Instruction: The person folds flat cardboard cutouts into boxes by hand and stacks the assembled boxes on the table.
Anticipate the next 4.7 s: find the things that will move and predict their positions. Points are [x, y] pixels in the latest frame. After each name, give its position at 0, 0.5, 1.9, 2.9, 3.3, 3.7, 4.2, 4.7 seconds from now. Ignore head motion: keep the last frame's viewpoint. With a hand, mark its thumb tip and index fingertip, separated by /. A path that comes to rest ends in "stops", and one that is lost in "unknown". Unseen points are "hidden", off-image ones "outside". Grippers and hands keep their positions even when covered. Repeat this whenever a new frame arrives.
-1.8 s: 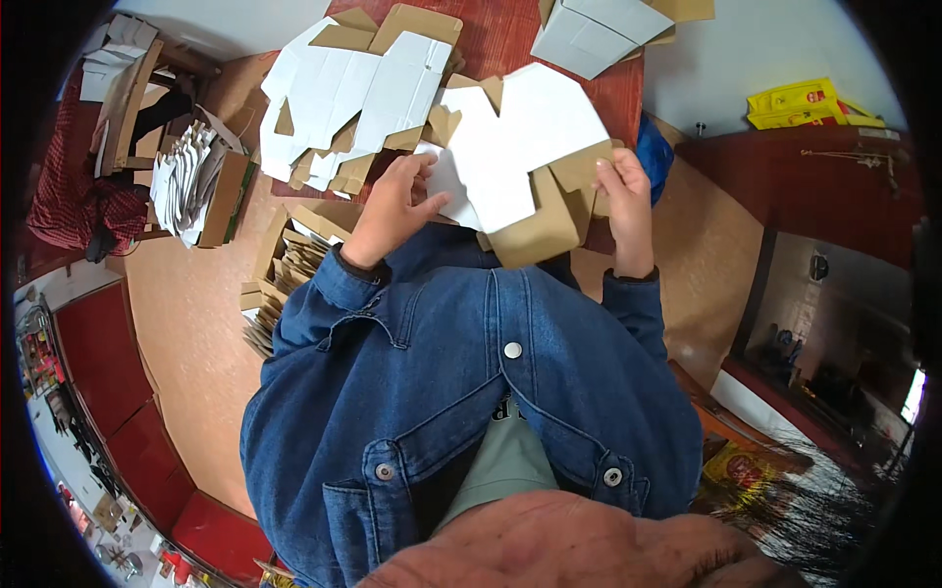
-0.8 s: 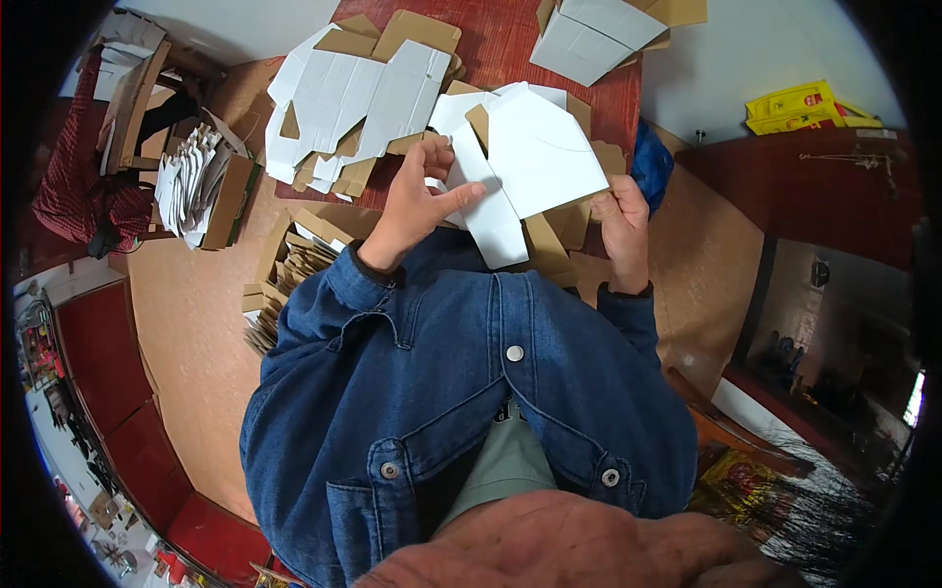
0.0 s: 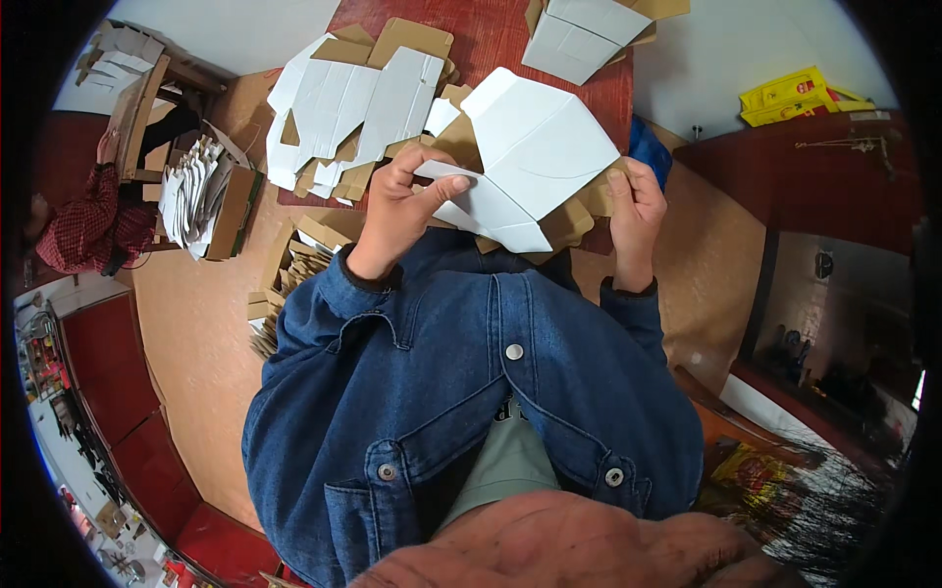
white and brown cardboard box: [523, 165] [522, 178] [531, 152] [533, 201] [560, 151] [542, 155] [528, 185] [520, 174]
left hand: [468, 185]/[459, 170] [485, 244]/[485, 228] [501, 221]/[510, 211] [485, 92]/[495, 73] [478, 157]/[462, 112] [465, 115]/[449, 97] [477, 103]/[468, 105] [425, 115]/[438, 125]
right hand: [613, 174]/[612, 162] [593, 171]/[597, 159] [664, 193]/[669, 162] [573, 280]/[551, 289] [550, 205]/[518, 239] [529, 217]/[506, 247] [587, 210]/[605, 150] [626, 152]/[619, 130]

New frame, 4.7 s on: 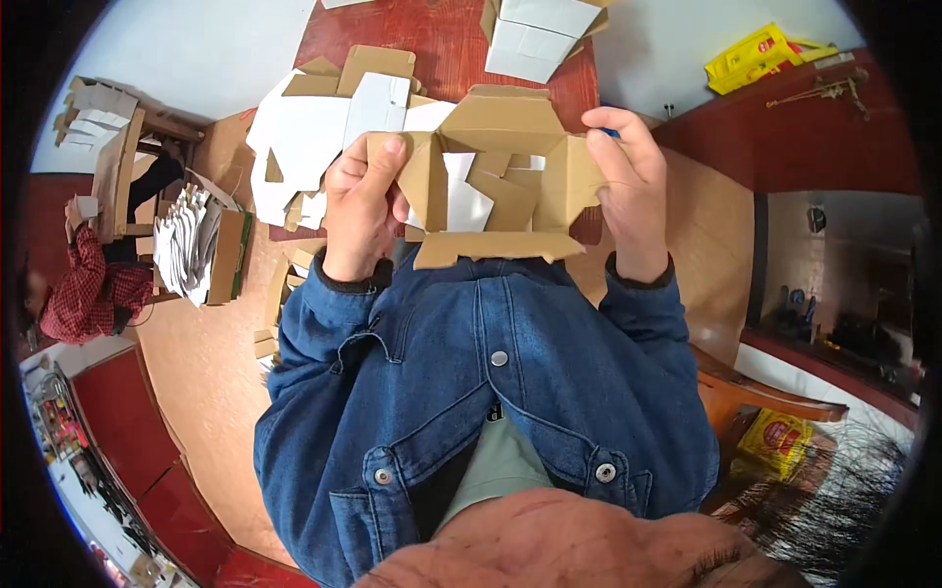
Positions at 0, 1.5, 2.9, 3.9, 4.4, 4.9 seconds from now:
white and brown cardboard box: [497, 179] [492, 186] [487, 210] [494, 221] stops
left hand: [398, 135]/[412, 143] [477, 195]/[393, 121] [488, 269]/[478, 192] [490, 272]/[471, 204] stops
right hand: [597, 142]/[587, 121] [558, 169]/[565, 134] [519, 199]/[520, 171] [514, 217]/[510, 184] [515, 227]/[504, 188] [506, 220]/[503, 182]

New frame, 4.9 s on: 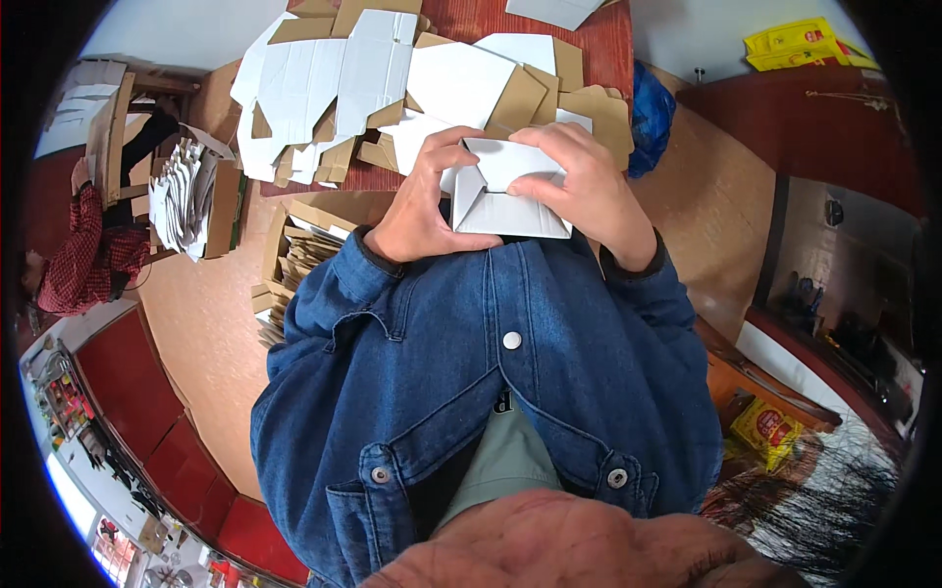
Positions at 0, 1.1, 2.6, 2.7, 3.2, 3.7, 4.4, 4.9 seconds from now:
white and brown cardboard box: [509, 188] [510, 136] [519, 150] [521, 141] [524, 149] [515, 148] outside outside
left hand: [498, 241]/[478, 159] [454, 154]/[439, 111] [458, 156]/[454, 133] [460, 154]/[456, 131] [487, 174]/[469, 121] [495, 192]/[481, 111] [488, 173]/[478, 125] unknown
right hand: [522, 181]/[520, 138] [575, 140]/[584, 116] [519, 163]/[515, 164] [523, 164]/[520, 167] [525, 147]/[521, 142] [528, 151]/[519, 145] [764, 14]/outside outside

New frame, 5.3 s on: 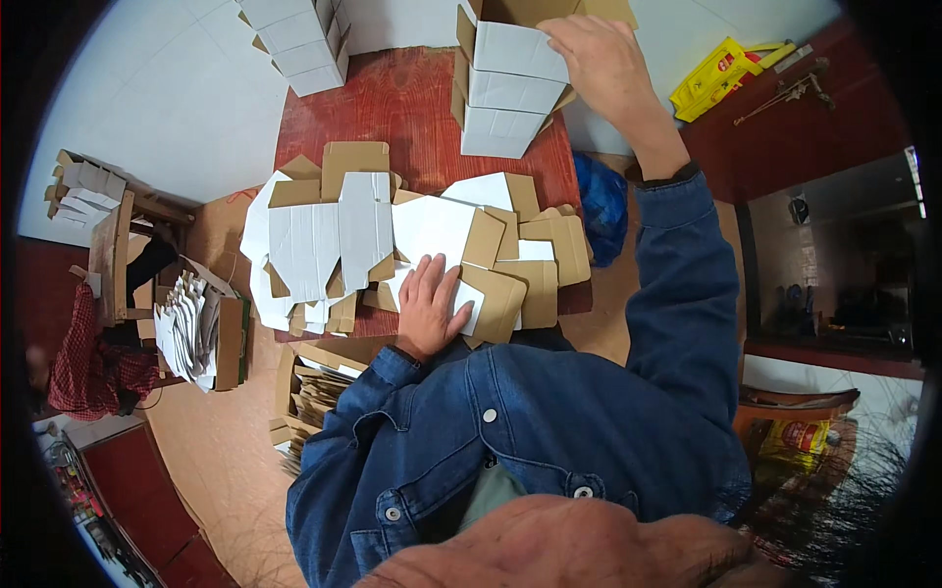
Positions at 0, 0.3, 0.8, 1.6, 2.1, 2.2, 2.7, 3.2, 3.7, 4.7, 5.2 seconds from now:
white and brown cardboard box: [523, 44] [518, 45] [516, 51] [539, 89] stops
white and brown cardboard box: [456, 262] [456, 262] [456, 262] [456, 262] [446, 265] [452, 265] [463, 271] [486, 259] [499, 276] [500, 314] [506, 363]
right hand: [560, 39]/[550, 28] [551, 44]/[543, 30] [551, 54]/[536, 32] [521, 252]/[521, 235] [508, 289]/[511, 277] [506, 288]/[509, 273] [522, 292]/[527, 272] [538, 279]/[533, 270] [589, 265]/[582, 255] [558, 265]/[544, 246] [581, 292]/[563, 276]

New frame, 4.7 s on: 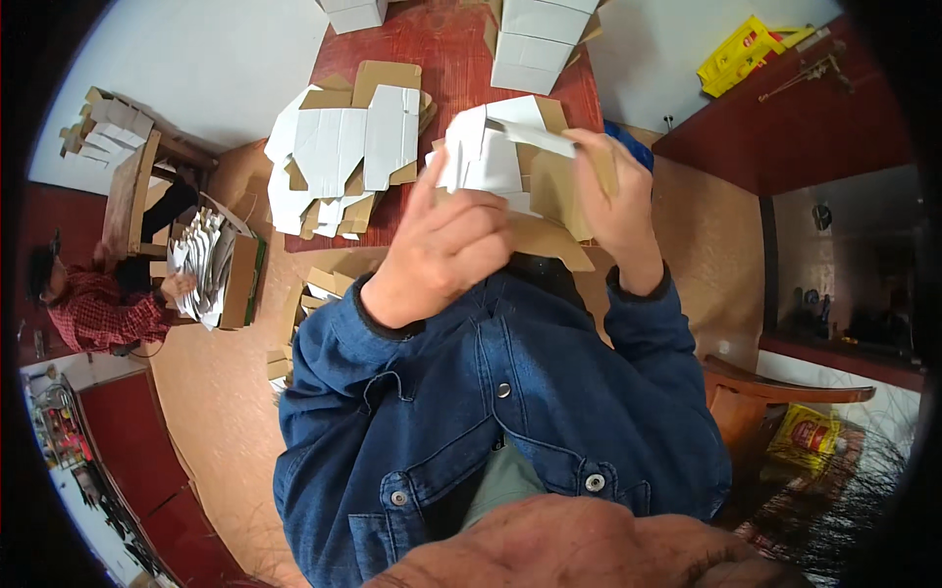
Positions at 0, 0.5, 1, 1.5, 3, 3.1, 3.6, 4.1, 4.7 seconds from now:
white and brown cardboard box: [523, 191] [527, 218] [497, 188] [495, 188] [491, 188] [493, 188] [497, 192] [498, 203] [501, 203]
left hand: [504, 237]/[502, 246] [492, 286]/[487, 288] [472, 200]/[467, 182] [478, 179]/[463, 156] [508, 221]/[451, 144] [506, 232]/[458, 156] [502, 241]/[467, 169] [504, 249]/[490, 192] [505, 246]/[470, 178]
right hand: [584, 158]/[570, 138] [607, 169]/[588, 151] [548, 142]/[542, 130] [543, 149]/[536, 138] [521, 179]/[527, 130] [521, 178]/[527, 130] [527, 172]/[524, 147] [525, 171]/[522, 151] [523, 193]/[517, 164]

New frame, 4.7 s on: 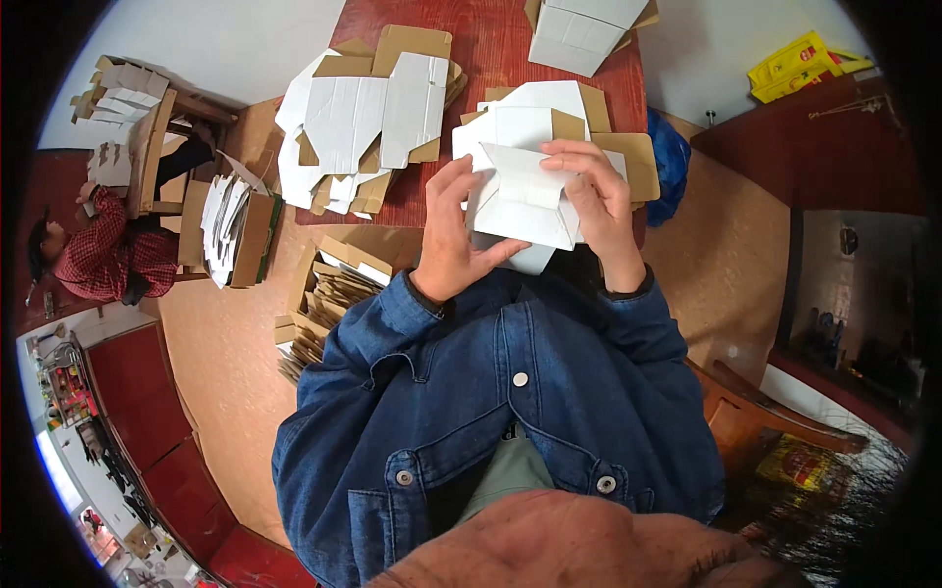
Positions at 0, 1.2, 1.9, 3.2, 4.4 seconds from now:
white and brown cardboard box: [525, 198] [520, 196] [512, 199] [519, 178] [741, 11]
left hand: [526, 242]/[494, 167] [518, 242]/[482, 170] [464, 198]/[433, 150] [484, 215]/[471, 177] [509, 227]/[487, 183]
right hand: [551, 190]/[548, 157] [547, 189]/[562, 152] [569, 179]/[583, 137] [574, 196]/[573, 198] [745, 111]/[742, 92]

